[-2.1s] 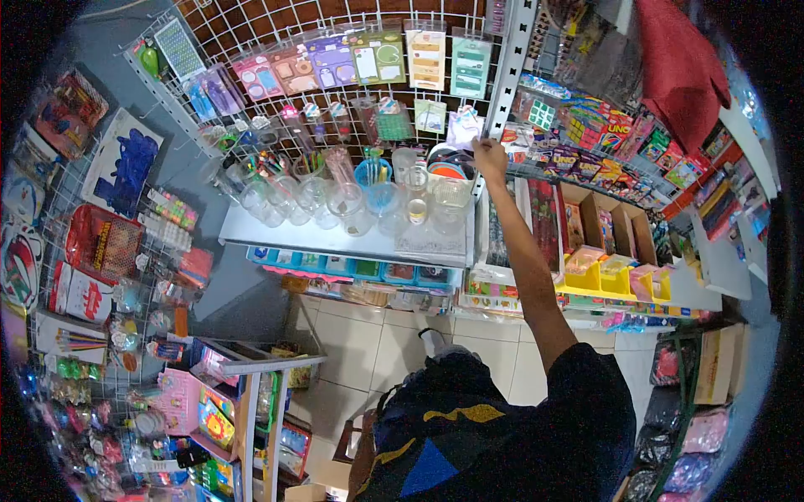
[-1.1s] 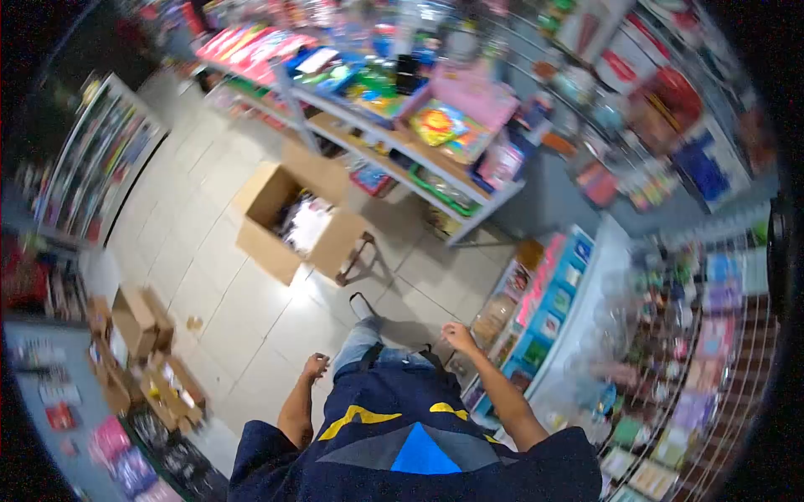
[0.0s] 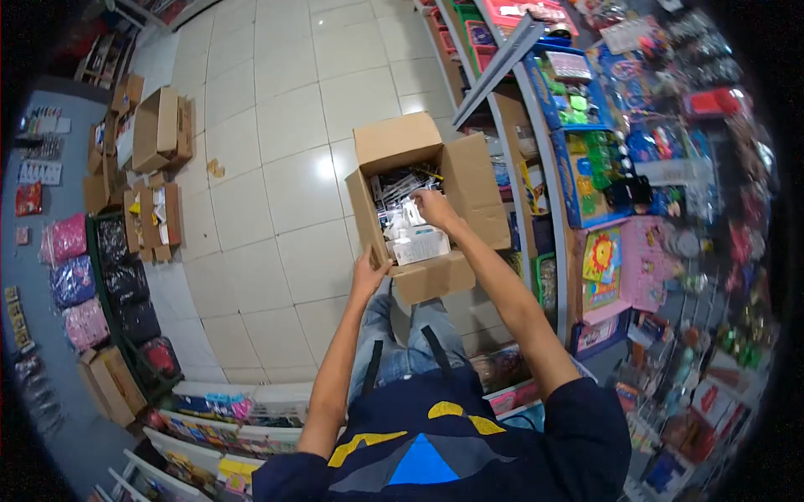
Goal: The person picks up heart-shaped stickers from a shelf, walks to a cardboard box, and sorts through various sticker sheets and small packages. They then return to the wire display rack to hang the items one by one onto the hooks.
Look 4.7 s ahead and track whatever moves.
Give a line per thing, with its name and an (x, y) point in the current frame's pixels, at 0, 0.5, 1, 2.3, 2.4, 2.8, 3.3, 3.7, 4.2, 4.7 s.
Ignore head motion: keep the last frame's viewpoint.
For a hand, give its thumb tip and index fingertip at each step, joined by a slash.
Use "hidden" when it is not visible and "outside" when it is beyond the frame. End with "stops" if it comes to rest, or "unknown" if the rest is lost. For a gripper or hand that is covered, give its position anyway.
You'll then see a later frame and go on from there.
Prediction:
pink sticker pack with yellow shape: hidden hidden hidden hidden hidden hidden (408, 179) (397, 208) (399, 222) (409, 247)
orange sticker pack with pink shape: hidden hidden hidden hidden hidden (402, 169) (425, 198) (427, 227) (467, 228) (480, 297)
left hand: (391, 261)/(373, 245) (389, 258)/(375, 245) (388, 259)/(375, 242) (388, 259)/(373, 243) (388, 259)/(373, 243) (387, 258)/(373, 243) (389, 261)/(373, 246) (405, 230)/(403, 226) (381, 229)/(386, 233) (387, 248)/(389, 254)
right hand: (421, 203)/(414, 196) (400, 205)/(402, 191) (398, 199)/(401, 187) (411, 200)/(409, 198) (411, 197)/(408, 195) (420, 169)/(418, 160) (442, 195)/(436, 188) (450, 216)/(444, 211) (493, 228)/(489, 222) (503, 306)/(506, 298)

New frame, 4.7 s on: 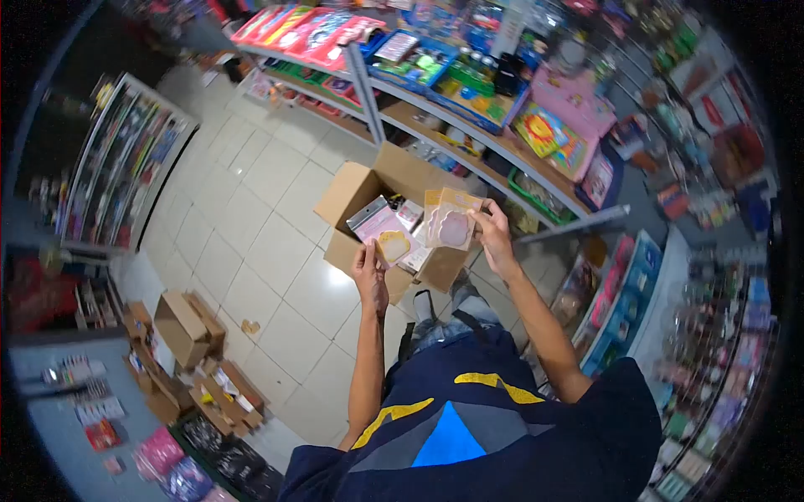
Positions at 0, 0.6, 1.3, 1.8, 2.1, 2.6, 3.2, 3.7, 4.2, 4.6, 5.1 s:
pink sticker pack with yellow shape: (383, 232) (534, 265) hidden hidden hidden (636, 414) (644, 454) (665, 480) (661, 487) (658, 485) (657, 477)
orange sticker pack with pink shape: (454, 221) (541, 283) (614, 387) (614, 409) (621, 407) (620, 387) (621, 397) (623, 389) (616, 379) stops
left hand: (371, 244)/(376, 247) (526, 280)/(525, 268) (611, 384)/(619, 365) (613, 403)/(622, 389) (621, 406)/(629, 396) (617, 393)/(625, 379) (623, 393)/(627, 389) (623, 387)/(627, 381) (616, 377)/(621, 368) stops
right hand: (472, 211)/(471, 206) (554, 289)/(561, 280) (621, 400)/(621, 390) (617, 419)/(610, 417) (617, 423)/(613, 418) (622, 417)/(619, 411) (625, 453)/(626, 459) (645, 480)/(651, 484) (644, 489)/(651, 495) (640, 488)/(648, 494) (643, 480)/(651, 486)

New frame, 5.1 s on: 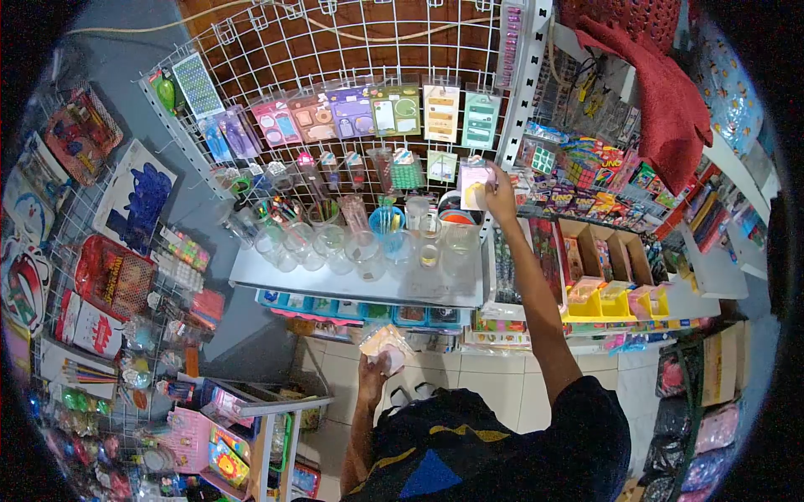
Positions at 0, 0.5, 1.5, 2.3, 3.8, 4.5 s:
orange sticker pack with pink shape: (387, 349) (397, 334) (459, 268) (483, 204) (493, 53) (496, 28)
orange sticker pack with pink shape: hidden hidden (417, 309) (393, 326) (389, 333) (378, 338)
left hand: (386, 356)/(376, 342) (395, 343)/(387, 331) (412, 318)/(404, 307) (389, 332)/(380, 327) (385, 341)/(377, 338) (374, 347)/(366, 340)
right hand: (488, 185)/(490, 162) (460, 254)/(468, 235) (465, 271)/(467, 262) (489, 201)/(502, 180) (508, 51)/(521, 15) (510, 22)/outside

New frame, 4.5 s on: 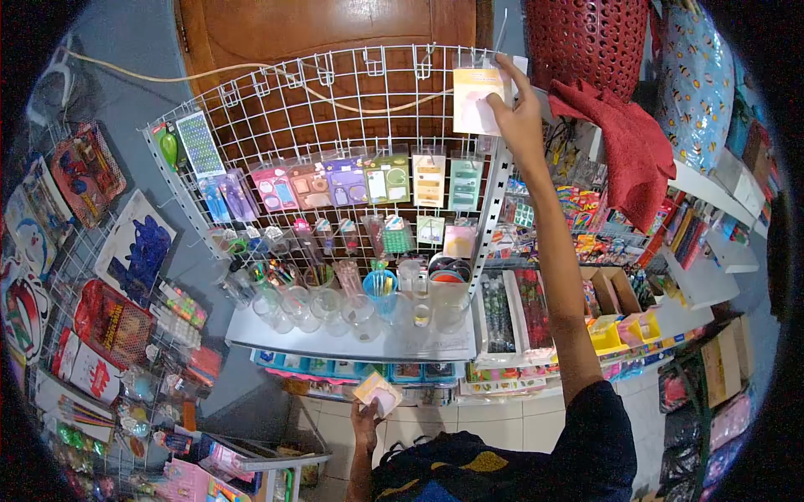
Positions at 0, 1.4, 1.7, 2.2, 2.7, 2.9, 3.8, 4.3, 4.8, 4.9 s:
pink sticker pack with yellow shape: (460, 240) (457, 240) (455, 240) (476, 257) (482, 209) (483, 144) (466, 95) stops
orange sticker pack with pink shape: (378, 394) (375, 408) (370, 408) (377, 407) (383, 402) (381, 404) (375, 405) (374, 406) (393, 344) (404, 330)
left hand: (375, 403)/(366, 397) (372, 416)/(365, 413) (368, 416)/(360, 414) (373, 415)/(364, 409) (379, 409)/(371, 407) (378, 411)/(369, 407) (373, 413)/(364, 410) (372, 415)/(364, 412) (387, 354)/(383, 347) (397, 343)/(393, 337)
right hand: (491, 97)/(498, 60) (460, 242)/(473, 244) (467, 242)/(472, 244) (489, 253)/(493, 252) (501, 204)/(494, 186) (504, 141)/(496, 110) (485, 90)/(480, 64) (476, 99)/(478, 76) (428, 287)/(432, 248) (425, 312)/(431, 273)

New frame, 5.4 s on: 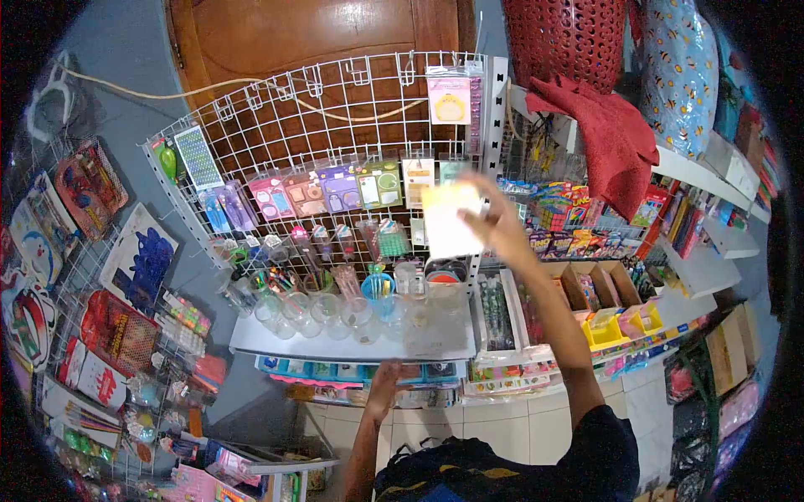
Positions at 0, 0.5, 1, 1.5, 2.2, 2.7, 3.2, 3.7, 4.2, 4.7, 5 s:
orange sticker pack with pink shape: (452, 218) (450, 107) (452, 106) (451, 106) (443, 99) (436, 98) stops
left hand: (395, 369)/(396, 363) (373, 468)/(373, 471) (377, 470)/(376, 475) unknown
right hand: (459, 216)/(462, 178) (465, 98)/(470, 59) (464, 100)/(469, 61) (463, 99)/(468, 63) (461, 95)/(465, 76) (477, 82)/(483, 72) (470, 52)/(476, 50) (470, 61)/(485, 52) (438, 61)/(439, 59) (440, 64)/(442, 62) (445, 77)/(454, 69)

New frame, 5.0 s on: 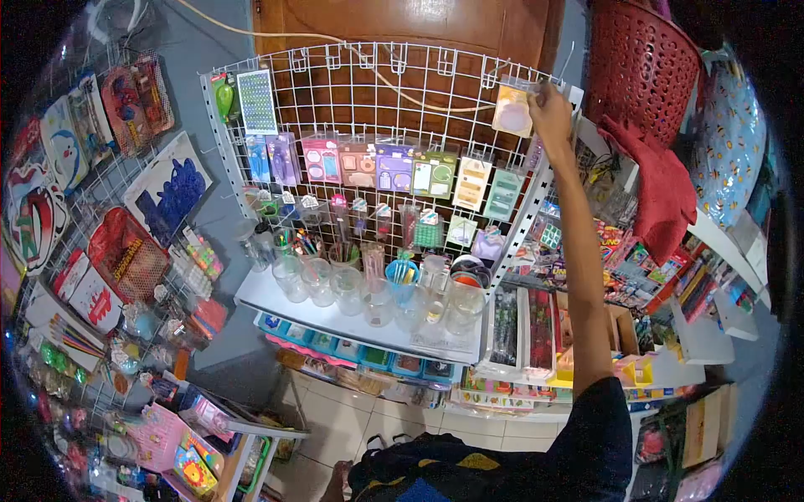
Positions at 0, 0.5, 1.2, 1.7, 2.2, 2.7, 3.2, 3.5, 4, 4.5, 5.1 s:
right hand: (527, 92)/(536, 87) (489, 68)/(492, 66) (484, 68)/(485, 67) (481, 87)/(491, 79) (482, 65)/(484, 65) (483, 80)/(488, 71) (396, 386)/(387, 378) (447, 436)/(444, 433) (416, 429)/(416, 431) (316, 489)/(317, 488) outside

